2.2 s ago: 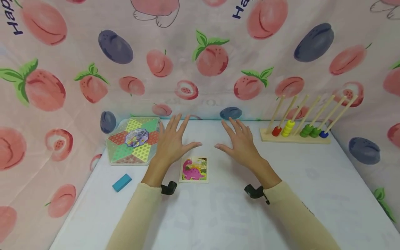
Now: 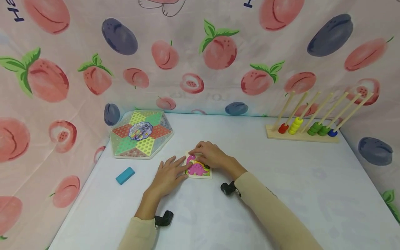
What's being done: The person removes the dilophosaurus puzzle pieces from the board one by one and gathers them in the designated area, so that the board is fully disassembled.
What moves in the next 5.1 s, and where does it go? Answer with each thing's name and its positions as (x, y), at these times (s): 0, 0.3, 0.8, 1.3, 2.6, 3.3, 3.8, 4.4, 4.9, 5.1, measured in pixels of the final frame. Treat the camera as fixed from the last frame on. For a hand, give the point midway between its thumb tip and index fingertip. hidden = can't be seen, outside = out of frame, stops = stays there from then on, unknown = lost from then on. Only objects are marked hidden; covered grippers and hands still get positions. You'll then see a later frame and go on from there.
puzzle piece with pink dinosaur head: (191, 159) (191, 159) (191, 159) (192, 158) (202, 147) (228, 139) (226, 145) stops
right hand: (194, 157) (193, 156) (193, 155) (193, 154) (201, 144) (228, 137) (226, 144) stops

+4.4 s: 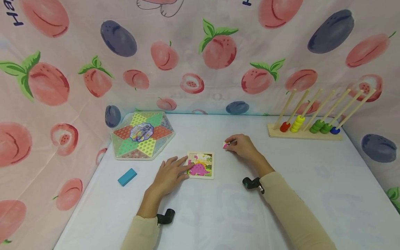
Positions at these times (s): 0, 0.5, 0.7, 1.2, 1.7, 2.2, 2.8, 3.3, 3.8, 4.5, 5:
right hand: (226, 145) (226, 145) (226, 145) (227, 146) (227, 146) (227, 145) (212, 146) (200, 156) stops

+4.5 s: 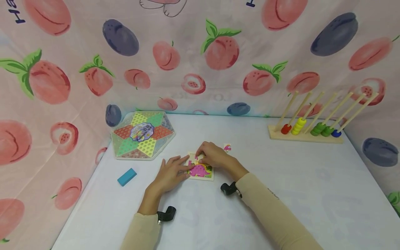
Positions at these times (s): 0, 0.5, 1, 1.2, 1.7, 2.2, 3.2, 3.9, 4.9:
cream puzzle piece with small pink patch: (201, 158) (201, 157) (201, 157) (201, 156) (201, 156) (202, 157) (231, 133) (240, 146) (240, 146)
right hand: (199, 159) (198, 159) (199, 160) (199, 160) (199, 160) (201, 158) (234, 134) (242, 145) (243, 147)

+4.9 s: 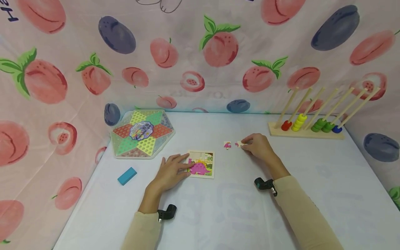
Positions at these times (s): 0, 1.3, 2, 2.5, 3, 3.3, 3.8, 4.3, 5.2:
right hand: (243, 145) (236, 139) (210, 156) (207, 160) stops

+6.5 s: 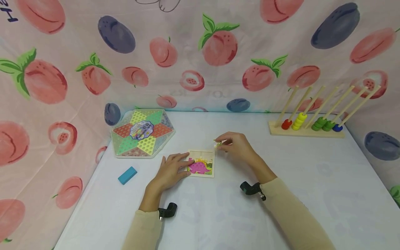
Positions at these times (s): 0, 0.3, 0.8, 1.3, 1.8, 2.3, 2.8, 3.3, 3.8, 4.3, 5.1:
puzzle piece with dark green foliage: (217, 145) (233, 137) (255, 136) (257, 144) stops
right hand: (217, 145) (233, 137) (255, 136) (258, 143) (257, 144) (257, 144) (257, 144) (253, 138) (237, 133) (213, 144) (198, 157)

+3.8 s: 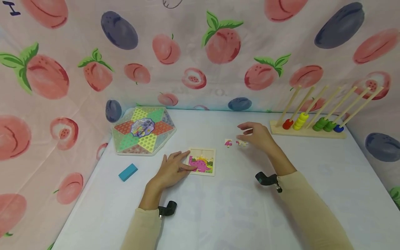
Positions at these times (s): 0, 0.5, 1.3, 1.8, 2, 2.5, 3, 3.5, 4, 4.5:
puzzle piece with pink dinosaur neck: (193, 160) (193, 160) (193, 160) (193, 160) (193, 160) (193, 159) (194, 158) (195, 156) (205, 147) (219, 143)
right hand: (238, 132) (214, 143) (199, 155) (199, 157) (199, 157) (199, 157) (198, 157) (199, 155) (209, 146) (222, 140)

